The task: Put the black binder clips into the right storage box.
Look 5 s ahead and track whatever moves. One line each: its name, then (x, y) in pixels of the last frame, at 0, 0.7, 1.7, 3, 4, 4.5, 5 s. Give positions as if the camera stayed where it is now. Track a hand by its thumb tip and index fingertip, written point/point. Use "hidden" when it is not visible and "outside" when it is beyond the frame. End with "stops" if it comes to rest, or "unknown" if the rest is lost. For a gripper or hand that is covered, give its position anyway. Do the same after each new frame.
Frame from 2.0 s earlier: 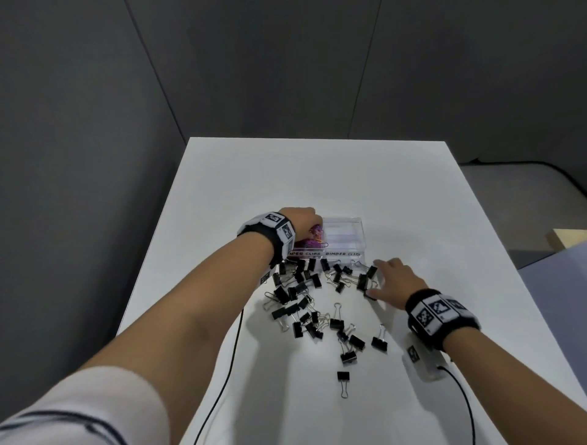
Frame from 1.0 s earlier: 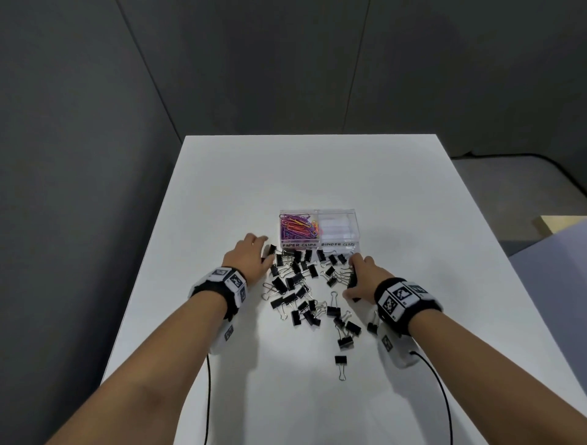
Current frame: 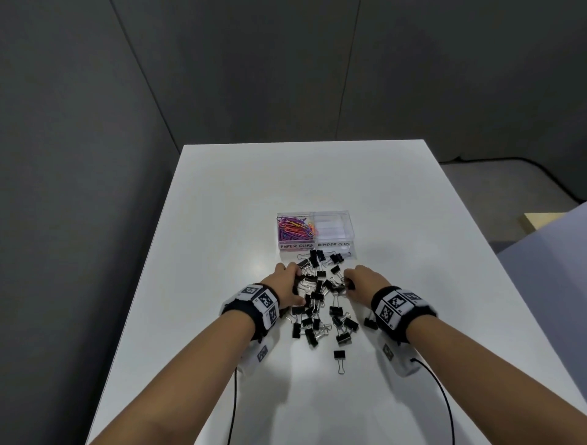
left hand: (305, 300)/(298, 274) (303, 293)/(302, 291) (319, 249)/(324, 241) (276, 298)/(281, 288) (314, 249)/(313, 246) (310, 281)/(308, 270) (312, 289)/(312, 278)
right hand: (349, 285)/(350, 287) (360, 292)/(352, 292) (349, 231)/(345, 231) (346, 279)/(336, 262) (362, 283)/(355, 279) (345, 288)/(342, 280) (347, 288)/(342, 284)

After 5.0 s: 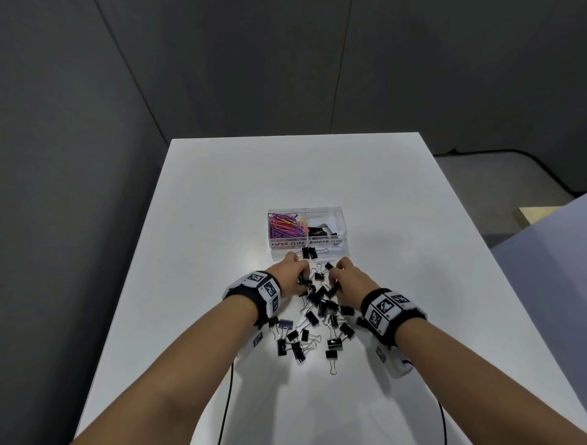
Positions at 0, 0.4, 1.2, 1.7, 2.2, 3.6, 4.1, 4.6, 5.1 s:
left hand: (303, 287)/(303, 276) (304, 293)/(304, 274) (303, 280)/(305, 273) (313, 220)/(312, 221) (329, 223)/(333, 215) (292, 271)/(294, 266) (290, 260)/(279, 260) (296, 287)/(286, 275) (300, 268)/(297, 264)
right hand: (340, 286)/(334, 282) (340, 283)/(336, 283) (341, 266)/(336, 261) (324, 220)/(322, 204) (344, 258)/(338, 259) (329, 281)/(333, 276) (330, 285)/(332, 279) (336, 279)/(331, 276) (338, 239)/(330, 236)

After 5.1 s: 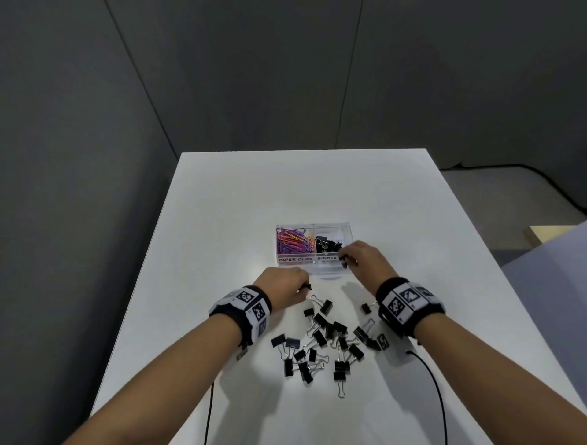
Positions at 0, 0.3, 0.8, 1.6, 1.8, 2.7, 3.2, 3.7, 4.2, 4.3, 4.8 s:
left hand: (309, 285)/(305, 281) (324, 229)/(321, 229) (338, 238)/(340, 235) (315, 323)/(323, 308) (311, 327)/(321, 310) (305, 309)/(306, 310) (328, 341)/(334, 317) (322, 323)/(321, 313) (311, 239)/(314, 230) (312, 229)/(315, 222) (336, 236)/(340, 234)
right hand: (347, 256)/(338, 253) (348, 230)/(333, 220) (374, 279)/(367, 272) (352, 333)/(354, 309) (350, 329)/(350, 304) (354, 322)/(351, 312) (353, 315)/(351, 315) (360, 318)/(358, 317) (340, 235)/(336, 235) (339, 233)/(330, 230) (360, 275)/(352, 274)

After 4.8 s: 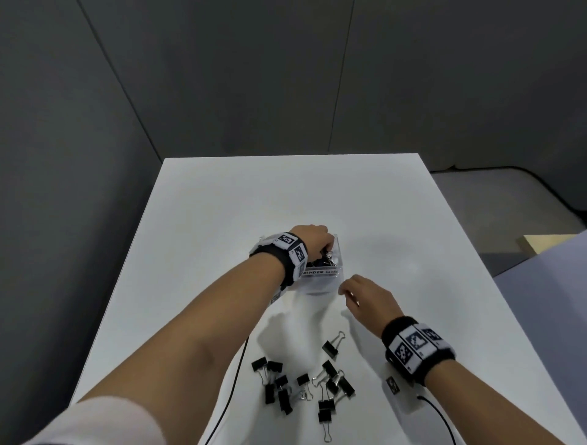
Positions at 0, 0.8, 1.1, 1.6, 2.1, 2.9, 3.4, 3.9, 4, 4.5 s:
black binder clip: (285, 402) (285, 402) (288, 383) stops
black binder clip: hidden hidden hidden (351, 382) (351, 382) (351, 382) (351, 382) (352, 376) (350, 370) (353, 362)
black binder clip: hidden hidden (336, 364) (337, 346) (351, 336) (358, 358) (375, 359) hidden hidden hidden
left hand: (322, 249)/(327, 246) (272, 412)/(297, 361) (281, 371)/(295, 354) (275, 334)/(277, 324) (279, 326)/(280, 322) (263, 352)/(274, 339) (268, 354)/(270, 350) (265, 341)/(271, 330) (265, 343)/(272, 337) (268, 342)/(269, 346)
right hand: (346, 291)/(339, 289) (351, 406)/(324, 347) (339, 372)/(331, 352) (348, 350)/(340, 331) (356, 339)/(350, 330) (359, 365)/(357, 349) (374, 364)/(379, 358) (341, 388)/(353, 366) (342, 387)/(348, 362) (350, 368)/(353, 363)

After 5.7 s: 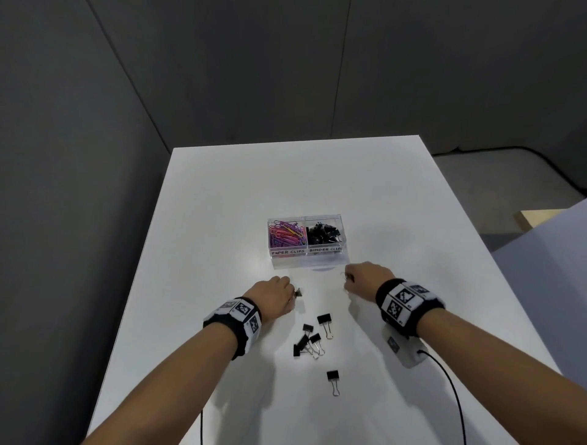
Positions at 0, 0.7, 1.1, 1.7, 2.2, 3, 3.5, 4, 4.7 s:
black binder clip: (316, 339) (316, 339) (316, 339) (316, 339) (316, 339) (326, 343) (331, 353) hidden hidden
black binder clip: hidden hidden hidden hidden (310, 330) (314, 333) (303, 320) (299, 300) (302, 262)
left hand: (293, 296)/(287, 287) (318, 225)/(316, 222) (323, 231)/(332, 213) (307, 348)/(313, 319) (300, 318)/(307, 306) (308, 334)/(303, 324) (297, 324)/(301, 314) (290, 297)/(291, 298) (293, 256)/(296, 256)
right hand: (347, 279)/(351, 283) (337, 221)/(335, 212) (341, 286)/(331, 280) (360, 367)/(335, 348) (352, 322)/(350, 315) (337, 368)/(336, 354) (328, 360)/(333, 336) (344, 292)/(343, 289) (326, 227)/(323, 215)

